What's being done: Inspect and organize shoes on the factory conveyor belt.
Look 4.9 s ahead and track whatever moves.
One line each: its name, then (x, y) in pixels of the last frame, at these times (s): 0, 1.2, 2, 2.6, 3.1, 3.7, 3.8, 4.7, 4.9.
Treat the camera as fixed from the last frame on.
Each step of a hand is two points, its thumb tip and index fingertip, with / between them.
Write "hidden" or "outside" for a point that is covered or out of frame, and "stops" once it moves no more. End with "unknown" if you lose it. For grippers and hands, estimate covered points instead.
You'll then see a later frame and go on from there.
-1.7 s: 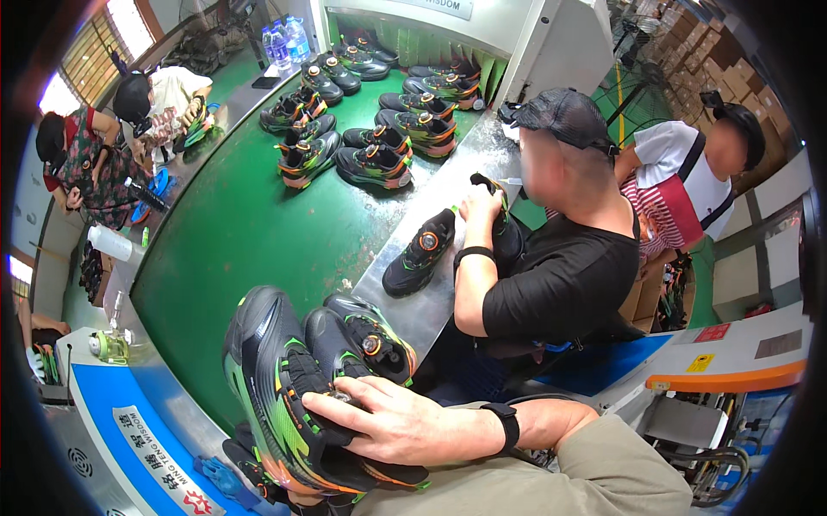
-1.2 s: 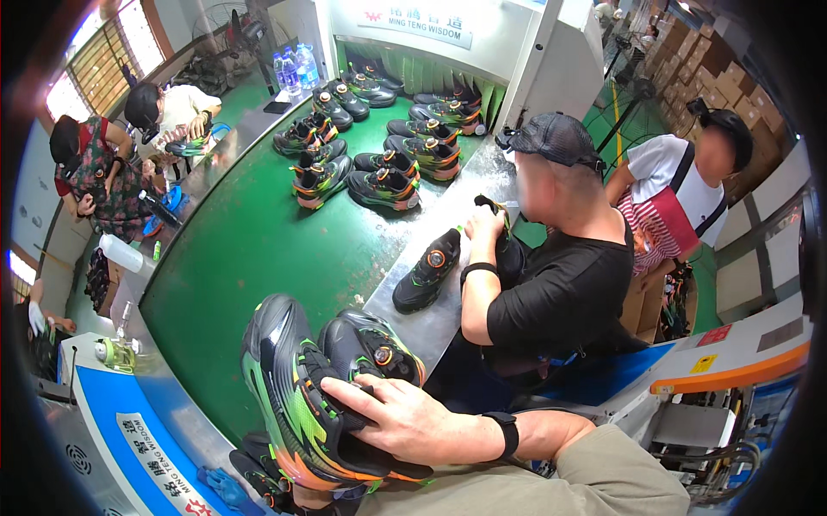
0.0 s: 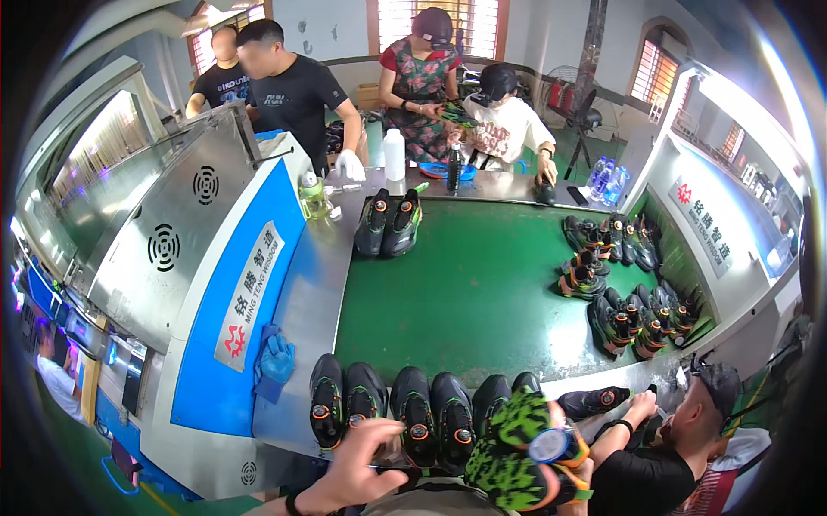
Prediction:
pair of black sneakers with green and orange soles: (527, 458) (515, 437) (485, 457) outside outside outside outside (512, 445) (504, 433)
left hand: (409, 471)/(397, 422) (456, 399)/(484, 409) (527, 403)/(540, 428) outside unknown
right hand: (534, 462)/(550, 436) (525, 464)/(538, 439) (492, 487)/(513, 471) outside outside outside outside (505, 492)/(509, 483) (510, 485)/(513, 477)

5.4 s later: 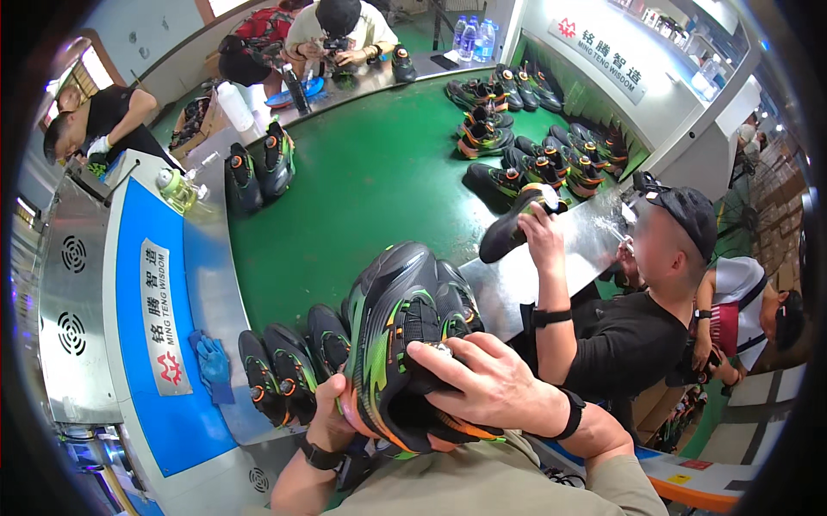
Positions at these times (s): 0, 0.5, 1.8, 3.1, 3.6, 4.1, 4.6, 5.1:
pair of black sneakers with green and orange soles: (411, 351) (406, 337) (690, 307) (448, 307) (457, 300) (471, 285) (455, 291) (463, 297)
pair of black sneakers with orange dials: hidden hidden (493, 288) (516, 263) stops
black sneaker with orange dial: (262, 377) (262, 377) (262, 377) (269, 381) (290, 363) (313, 341) (304, 348) (304, 352)
black sneaker with orange dial: (293, 369) (293, 369) (293, 369) (305, 373) (327, 353) (354, 342) (341, 348) (340, 354)
black sneaker with orange dial: (328, 342) (328, 342) (328, 342) (328, 342) (353, 344) (383, 342) (368, 343) (376, 349)
black sneaker with orange dial: (371, 334) (371, 334) (371, 334) (371, 334) (395, 342) (426, 339) (409, 338) (421, 342)
left hand: (337, 375)/(384, 357) (333, 364)/(374, 337) (505, 309)/(473, 282) (252, 379)/(250, 368) (299, 374)/(274, 351) (329, 351)/(300, 327) (311, 355)/(288, 332) (308, 359)/(290, 335)
right hand: (447, 401)/(441, 393) (450, 380)/(443, 374) (498, 351)/(491, 337) (469, 330)/(464, 327) (471, 324)/(469, 321) (480, 315)/(476, 312) (474, 335)/(475, 322) (470, 348)/(482, 337)

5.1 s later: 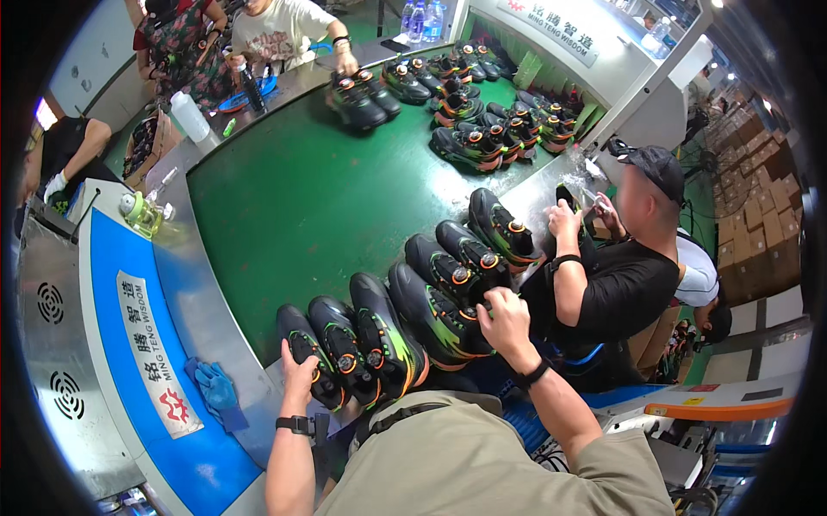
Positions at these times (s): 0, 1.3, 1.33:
black sneaker with orange dial: (308, 355) (296, 369) (296, 369)
black sneaker with orange dial: (344, 348) (326, 347) (326, 347)
black sneaker with orange dial: (385, 333) (372, 323) (372, 323)
black sneaker with orange dial: (430, 315) (410, 310) (413, 309)
left hand: (314, 360)/(289, 341) (275, 341)/(259, 312) (284, 335)/(270, 305)
right hand: (477, 311)/(486, 299) (418, 362)/(440, 322) (418, 361)/(440, 322)

